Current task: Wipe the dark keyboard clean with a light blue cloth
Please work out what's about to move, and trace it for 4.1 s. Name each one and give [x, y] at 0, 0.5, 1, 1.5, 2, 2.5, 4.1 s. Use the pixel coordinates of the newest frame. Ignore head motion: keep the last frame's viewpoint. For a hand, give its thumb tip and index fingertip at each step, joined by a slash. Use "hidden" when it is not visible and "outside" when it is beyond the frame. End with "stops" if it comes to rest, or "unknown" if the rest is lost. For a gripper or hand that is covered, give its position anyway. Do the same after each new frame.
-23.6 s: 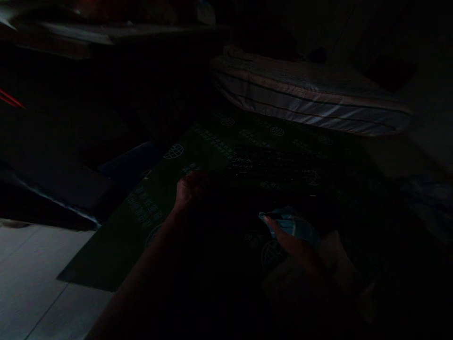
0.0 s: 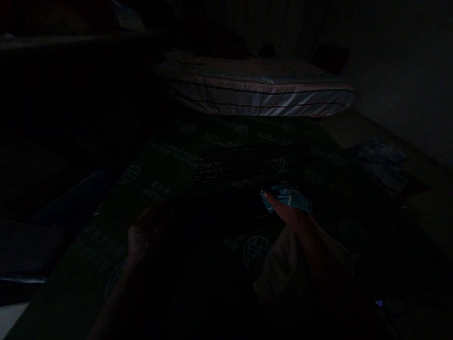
light blue cloth: [287, 199] [289, 200] [290, 202] [289, 203] [284, 202] [281, 200] [273, 200]
right hand: [264, 192]/[268, 198] [265, 194]/[269, 199] [267, 198]/[271, 203] [266, 199]/[271, 205] [258, 199]/[262, 202] [254, 195]/[258, 198] [248, 200]/[251, 200]

